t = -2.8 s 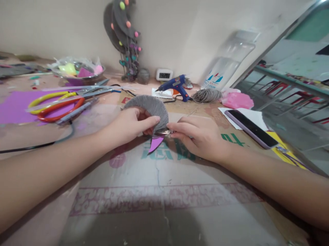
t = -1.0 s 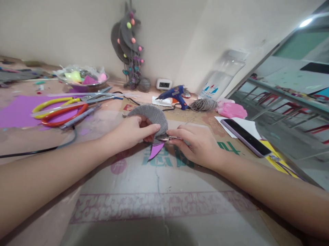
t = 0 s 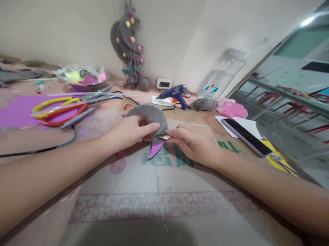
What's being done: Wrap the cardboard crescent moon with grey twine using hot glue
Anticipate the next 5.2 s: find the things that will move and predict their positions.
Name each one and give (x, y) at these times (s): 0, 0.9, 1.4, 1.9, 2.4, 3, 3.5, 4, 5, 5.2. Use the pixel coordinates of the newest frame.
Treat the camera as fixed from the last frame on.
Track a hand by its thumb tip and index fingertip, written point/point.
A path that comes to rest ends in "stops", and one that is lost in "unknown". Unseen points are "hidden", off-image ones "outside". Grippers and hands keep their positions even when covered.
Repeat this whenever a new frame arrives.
twine-wrapped purple crescent moon: (156, 116) (157, 118) (157, 118) (157, 117) (157, 117) (157, 118) (157, 117) (157, 117) (152, 109) (154, 110)
small metal thread snips: (165, 137) (165, 139) (164, 139) (167, 135) (166, 138) (167, 138) (166, 139) (166, 137) (159, 125) (159, 125)
left hand: (161, 126)/(154, 134) (161, 127)/(154, 133) (160, 128)/(152, 137) (161, 126)/(153, 135) (160, 127)/(153, 135) (161, 128)/(153, 137) (161, 128)/(153, 137) (161, 126)/(153, 135) (155, 110)/(148, 124) (156, 114)/(150, 125)
right hand: (172, 139)/(168, 134) (172, 141)/(168, 135) (172, 141)/(169, 136) (174, 138)/(170, 132) (173, 139)/(169, 135) (173, 140)/(169, 134) (172, 140)/(168, 136) (172, 140)/(169, 132) (168, 129)/(166, 130) (169, 123)/(168, 129)

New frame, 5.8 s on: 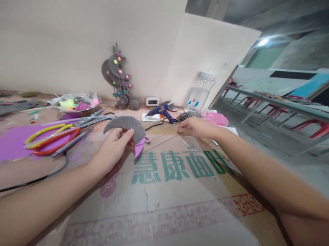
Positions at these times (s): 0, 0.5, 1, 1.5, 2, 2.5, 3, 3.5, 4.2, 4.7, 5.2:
twine-wrapped purple crescent moon: (133, 127) (135, 128) (137, 129) (138, 129) (140, 131) (141, 132) (141, 132) (141, 132) (145, 137) stops
grey twine bundle: (188, 116) (195, 120) (186, 123) (201, 125) (211, 121) (206, 122) (207, 121) (209, 121) (195, 121) (190, 113) (199, 121)
left hand: (135, 130)/(133, 141) (137, 131)/(134, 143) (140, 131)/(135, 143) (141, 132)/(135, 144) (142, 134)/(135, 146) (142, 134)/(136, 146) (145, 135)/(136, 148) (144, 136)/(135, 149) (148, 142)/(138, 152) stops
right hand: (180, 131)/(180, 134) (203, 99)/(190, 103) (202, 114)/(188, 107) (210, 123)/(200, 116) (182, 121)/(184, 123) (210, 90)/(207, 87) (235, 72)/(229, 64) (235, 25)/(237, 13) (182, 97)/(183, 97) (177, 93)/(178, 91) (188, 105)/(188, 99)

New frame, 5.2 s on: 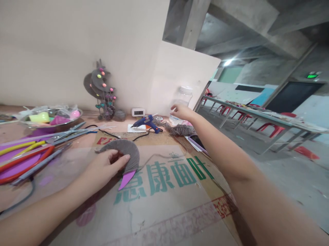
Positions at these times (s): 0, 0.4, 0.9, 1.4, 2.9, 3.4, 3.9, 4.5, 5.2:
grey twine bundle: (181, 130) (179, 128) (179, 128) (182, 129) (171, 126) (177, 126) (173, 125) stops
right hand: (171, 115)/(170, 110) (182, 132)/(178, 123) (176, 126)/(174, 125) (173, 100)/(170, 98) (170, 134)/(177, 137) (183, 111)/(182, 115) (175, 132)/(181, 134) (178, 121)/(180, 128) (180, 115)/(179, 120)

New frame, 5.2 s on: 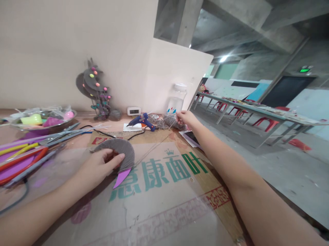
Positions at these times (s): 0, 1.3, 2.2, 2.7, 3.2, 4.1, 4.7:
twine-wrapped purple crescent moon: (123, 149) (122, 145) (112, 139) (115, 141) (115, 141) stops
grey twine bundle: (170, 121) (159, 124) stops
left hand: (127, 155)/(117, 166) (123, 152)/(116, 164) (113, 141)/(111, 153) (119, 145)/(113, 159) (120, 146)/(114, 160) (120, 147)/(113, 161) (124, 151)/(113, 165)
right hand: (176, 112)/(174, 118) (148, 122)/(153, 131) (130, 149)/(131, 155) (126, 156)/(127, 160) (126, 153)/(129, 159) (130, 158)/(124, 152) (130, 159)/(125, 154)

